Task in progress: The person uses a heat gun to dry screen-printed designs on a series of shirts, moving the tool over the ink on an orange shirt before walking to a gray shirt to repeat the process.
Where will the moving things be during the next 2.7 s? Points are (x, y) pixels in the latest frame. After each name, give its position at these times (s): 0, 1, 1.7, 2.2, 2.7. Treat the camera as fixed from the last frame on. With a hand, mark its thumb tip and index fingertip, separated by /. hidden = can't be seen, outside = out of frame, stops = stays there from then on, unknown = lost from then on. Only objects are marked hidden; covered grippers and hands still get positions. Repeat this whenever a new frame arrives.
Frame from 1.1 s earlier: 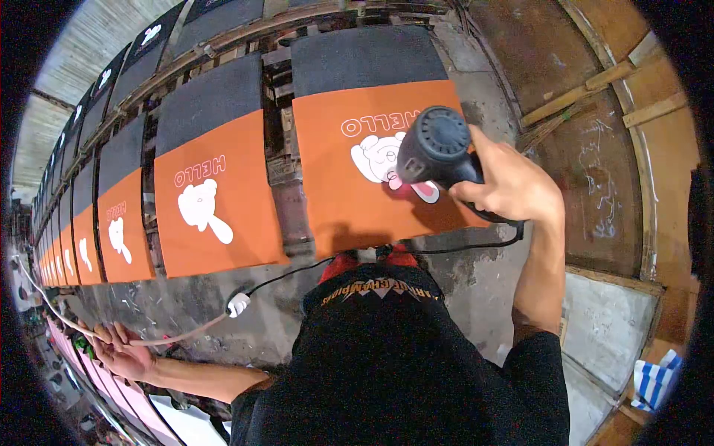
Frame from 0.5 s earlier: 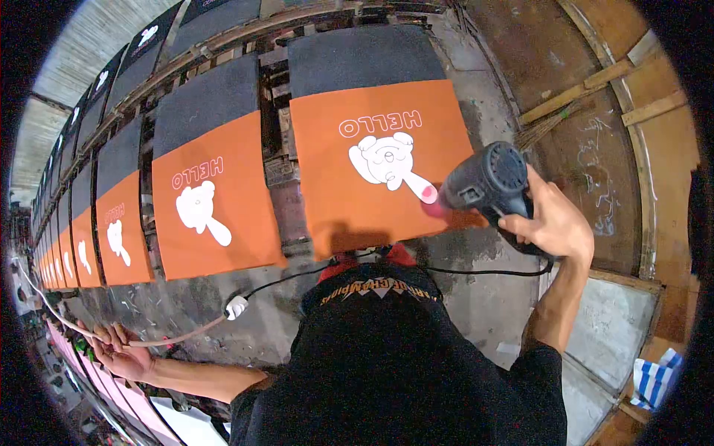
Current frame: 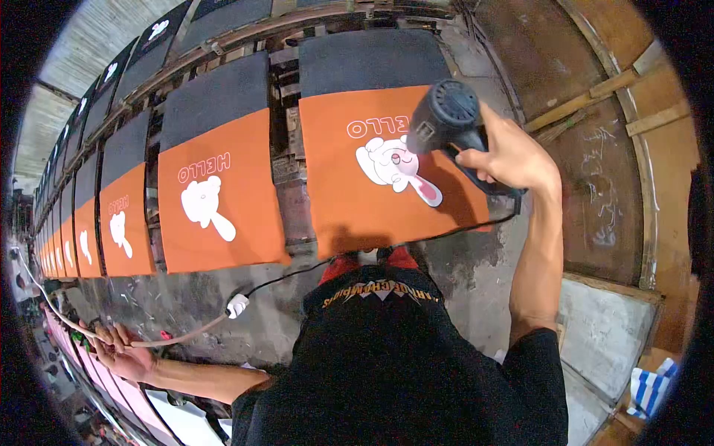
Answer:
dark gray heat gun: (448, 120) (427, 95) (446, 140) (426, 149) (487, 166)
right hand: (460, 160)/(466, 116) (440, 125)/(449, 104) (470, 182)/(462, 132) (452, 185)/(449, 134) (500, 213)/(501, 162)

